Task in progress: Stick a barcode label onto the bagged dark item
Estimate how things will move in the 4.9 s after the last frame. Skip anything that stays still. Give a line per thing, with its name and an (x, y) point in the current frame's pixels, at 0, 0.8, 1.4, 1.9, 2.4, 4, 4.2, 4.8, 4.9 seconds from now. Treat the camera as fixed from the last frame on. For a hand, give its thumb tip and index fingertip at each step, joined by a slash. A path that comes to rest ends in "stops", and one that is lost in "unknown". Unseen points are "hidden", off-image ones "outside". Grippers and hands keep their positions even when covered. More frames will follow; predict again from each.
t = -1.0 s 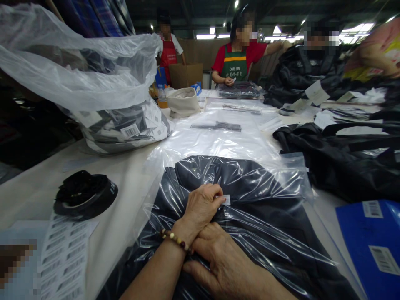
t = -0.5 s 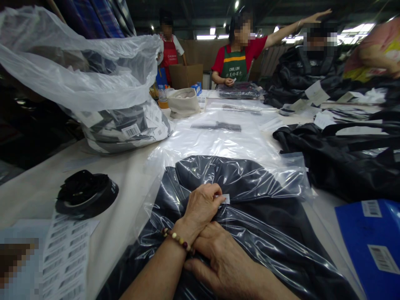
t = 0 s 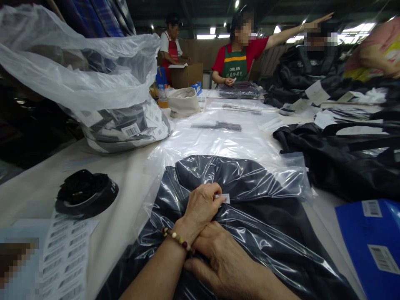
left hand: (223, 198)/(220, 199) (222, 196)/(222, 198) (221, 196)/(222, 187) (220, 197)/(219, 192) stops
right hand: (186, 266)/(183, 258) (187, 266)/(183, 258) (185, 265)/(184, 261) (186, 270)/(177, 252) (180, 258)/(179, 250) unknown

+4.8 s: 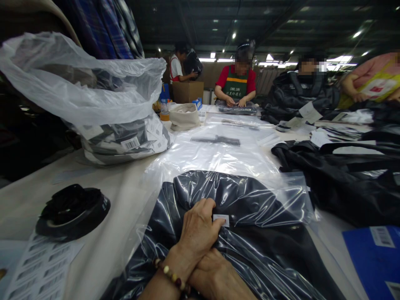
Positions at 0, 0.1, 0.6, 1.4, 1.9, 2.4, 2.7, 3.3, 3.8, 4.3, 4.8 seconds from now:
left hand: (219, 219)/(216, 211) (220, 220)/(216, 211) (218, 217)/(215, 211) (214, 218)/(216, 211) (213, 218)/(216, 211) (209, 214)/(215, 210) (209, 214)/(214, 210) (212, 220)/(215, 212) (210, 216)/(216, 211) (210, 215)/(215, 210) (209, 218)/(215, 211)
right hand: (174, 296)/(173, 280) outside/(172, 281) outside/(174, 283) outside/(175, 287) outside/(174, 286) outside/(173, 286) outside/(171, 286) outside/(174, 291) outside/(177, 293) outside/(177, 294) outside/(174, 291)

